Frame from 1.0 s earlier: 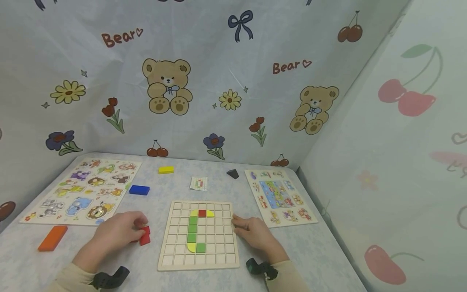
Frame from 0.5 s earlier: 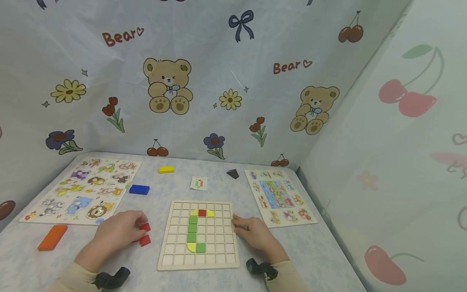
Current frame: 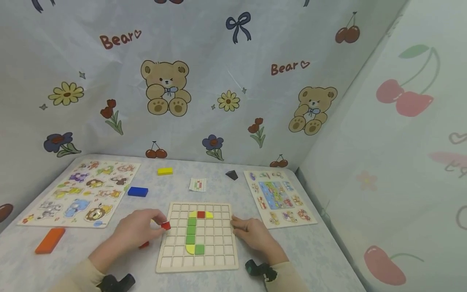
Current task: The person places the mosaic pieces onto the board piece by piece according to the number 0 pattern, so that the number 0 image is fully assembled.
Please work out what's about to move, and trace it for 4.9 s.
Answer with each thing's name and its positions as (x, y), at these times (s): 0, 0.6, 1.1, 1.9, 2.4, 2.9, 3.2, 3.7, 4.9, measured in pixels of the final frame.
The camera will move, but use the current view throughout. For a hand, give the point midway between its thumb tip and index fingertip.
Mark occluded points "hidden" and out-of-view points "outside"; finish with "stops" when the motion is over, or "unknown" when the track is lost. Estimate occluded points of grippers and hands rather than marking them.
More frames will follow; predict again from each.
red square mosaic tile: (166, 225) (210, 225) stops
red square mosaic tile: (144, 243) (144, 243) (144, 243) (144, 243) (144, 243) (144, 242) (147, 240) (173, 236) (210, 230)
left hand: (168, 231) (212, 229) (213, 225) (204, 218) (149, 240) (148, 246) (150, 244) (177, 240) (212, 234)

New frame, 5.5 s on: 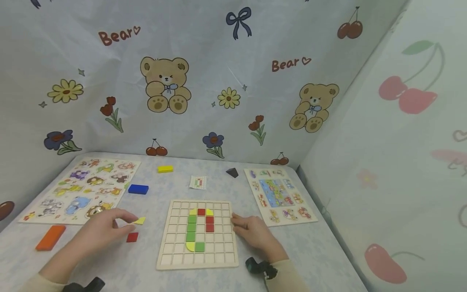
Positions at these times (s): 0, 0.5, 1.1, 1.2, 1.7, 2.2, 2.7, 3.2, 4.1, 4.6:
red square mosaic tile: (132, 237) (133, 236) (161, 239) (174, 240) (210, 239) stops
yellow quarter-circle mosaic tile: (140, 221) (140, 221) (140, 221) (140, 221) (140, 221) (140, 221) (140, 221) (146, 221) (168, 221) hidden
left hand: (139, 226) (134, 239) (164, 243) (177, 245) (212, 243) (211, 241) (147, 212) (148, 222) (172, 225) (213, 253)

